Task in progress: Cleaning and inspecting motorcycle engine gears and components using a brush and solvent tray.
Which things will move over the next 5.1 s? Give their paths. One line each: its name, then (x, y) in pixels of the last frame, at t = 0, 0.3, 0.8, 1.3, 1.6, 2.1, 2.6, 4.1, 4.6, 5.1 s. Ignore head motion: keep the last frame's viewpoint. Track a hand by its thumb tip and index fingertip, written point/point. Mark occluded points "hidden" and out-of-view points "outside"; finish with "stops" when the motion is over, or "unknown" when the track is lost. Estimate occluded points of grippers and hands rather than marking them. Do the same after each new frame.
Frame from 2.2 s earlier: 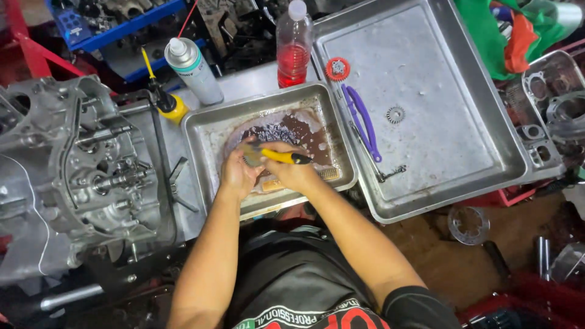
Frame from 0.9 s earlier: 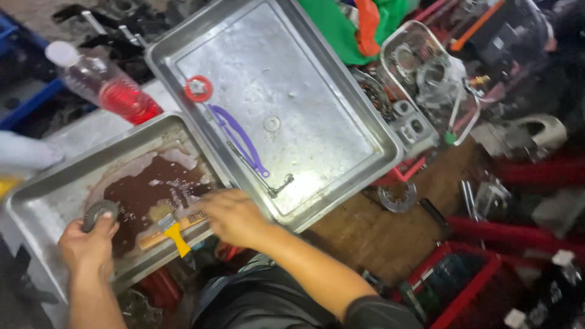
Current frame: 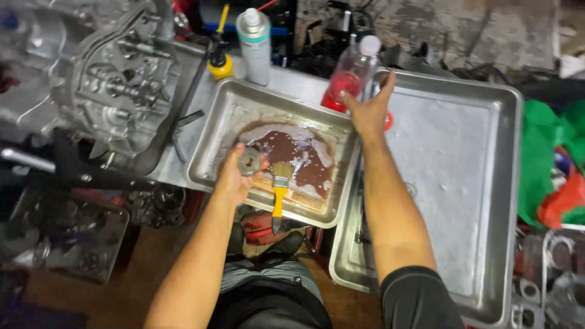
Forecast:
small steel gear: (249, 162) (247, 158) (277, 143) (280, 139) (275, 135) (272, 131) (260, 116) hidden outside outside
clear plastic bottle of red solvent: (352, 75) (351, 44) (356, 155) (346, 148) (350, 145) (360, 157) (346, 135) (343, 77) hidden hidden
left hand: (240, 143)/(253, 150) (237, 142)/(255, 143) (278, 130)/(289, 135) (281, 125)/(292, 132) (276, 120)/(288, 126) (273, 117)/(285, 121) (251, 78)/(264, 100) unknown
right hand: (341, 95)/(393, 71) (335, 66)/(366, 36) (344, 166)/(336, 137) (336, 146)/(324, 126) (336, 142)/(325, 124) (345, 155)/(337, 130) (347, 148)/(342, 109) outside outside outside

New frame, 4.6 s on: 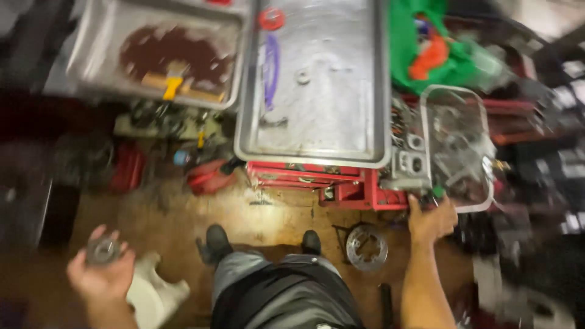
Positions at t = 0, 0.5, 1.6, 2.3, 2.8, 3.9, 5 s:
small steel gear: (103, 250) (231, 251) (269, 251) (271, 251) (271, 250) (277, 249) hidden
green air blow gun: (437, 195) (517, 256) (338, 264) (337, 270) (345, 263) (358, 248) (356, 252)
left hand: (80, 253)/(102, 228) (218, 248)/(228, 238) (256, 246)/(267, 236) (259, 245)/(268, 235) (259, 242)/(270, 235) (294, 255)/(279, 239) (295, 256)/(298, 245)
right hand: (411, 197)/(446, 196) (503, 267)/(531, 246) (332, 273)/(324, 260) (331, 280)/(322, 266) (340, 274)/(334, 264) (350, 262)/(343, 248) (350, 265)/(344, 256)

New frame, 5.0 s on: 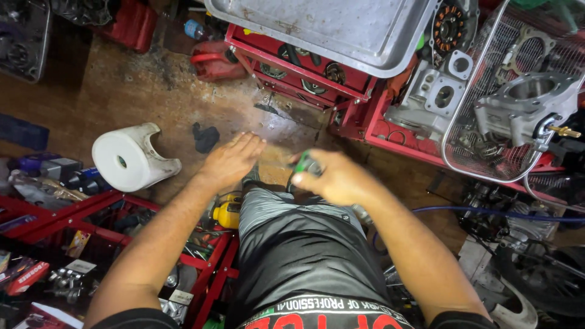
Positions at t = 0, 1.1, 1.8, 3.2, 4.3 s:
green air blow gun: (305, 164) (304, 176) (302, 177) (299, 163) (309, 160)
left hand: (254, 154)/(261, 144) (248, 158)/(253, 131) (250, 156)/(246, 129) (228, 137)/(244, 133) (238, 135)/(253, 130)
right hand: (294, 178)/(296, 167) (290, 190)/(290, 175) (287, 191)/(289, 179) (284, 174)/(292, 169) (297, 171)/(303, 167)

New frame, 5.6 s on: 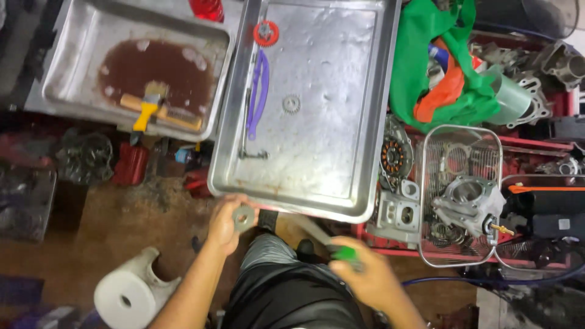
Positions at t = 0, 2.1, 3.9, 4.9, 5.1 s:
small steel gear: (243, 218) (261, 126) hidden hidden hidden
white plastic stool: (133, 292) (126, 295) (128, 291) (146, 276) (146, 276)
left hand: (243, 200)/(248, 201) outside outside outside outside
right hand: (335, 266)/(335, 243) (257, 223)/(270, 206) unknown

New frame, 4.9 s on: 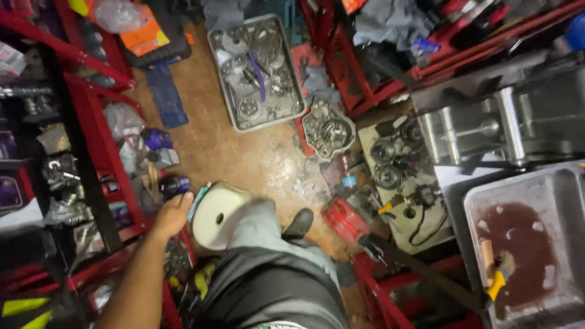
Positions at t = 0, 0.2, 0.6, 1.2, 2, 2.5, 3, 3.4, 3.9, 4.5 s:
dark toothed steel gear: hidden hidden hidden hidden (275, 76) (276, 83) (268, 89) (258, 85) (252, 81) (255, 89)
grey rag: (316, 87) (316, 87) (316, 87) (316, 87) (316, 87) (316, 87) (316, 87) (322, 76) (327, 81) (313, 82)
left hand: (187, 192)/(187, 199) (179, 192)/(183, 204) (169, 127)/(169, 131) (234, 83)/(235, 83) (271, 76)/(274, 76) (271, 79)/(274, 80) (267, 84)/(268, 89) (261, 86)/(261, 84) (252, 80)/(253, 82) (255, 85)/(257, 89)
right hand: (357, 309)/(354, 311) (366, 277)/(362, 289) (342, 222)/(347, 223) (280, 82)/(286, 82) (278, 82)/(280, 83) (279, 86)/(280, 89) (274, 90)/(274, 89) (308, 71)/(315, 76) (302, 72)/(310, 69) (303, 73)/(311, 64)

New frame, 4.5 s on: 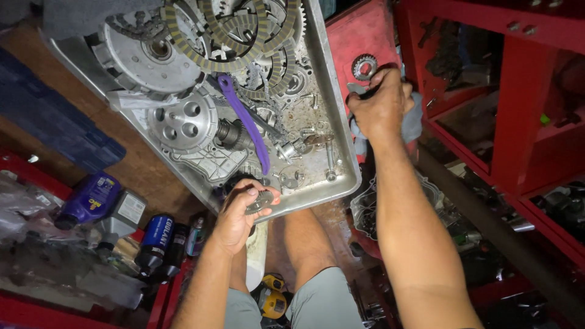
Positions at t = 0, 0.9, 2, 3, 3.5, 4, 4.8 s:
dark toothed steel gear: (259, 201) (264, 194) (245, 207) (215, 183) (219, 190) (232, 190) (235, 186)
grey piece of sandpaper: hidden hidden (255, 224) (223, 202) (224, 201) (234, 194) (236, 192)
small black metal part: hidden (390, 105) (297, 206) (302, 175) (318, 167) (313, 161) (309, 180)
left hand: (256, 189)/(261, 190) (249, 175)/(270, 178) (255, 208)/(253, 194) (221, 186)/(217, 170) (209, 190)/(209, 175) (220, 181)/(242, 178) (226, 178)/(235, 174)
right hand: (353, 99)/(377, 82) (374, 114)/(390, 101) (288, 223)/(288, 213) (300, 185)/(299, 171) (308, 179)/(310, 170) (306, 172)/(306, 161) (309, 185)/(310, 186)

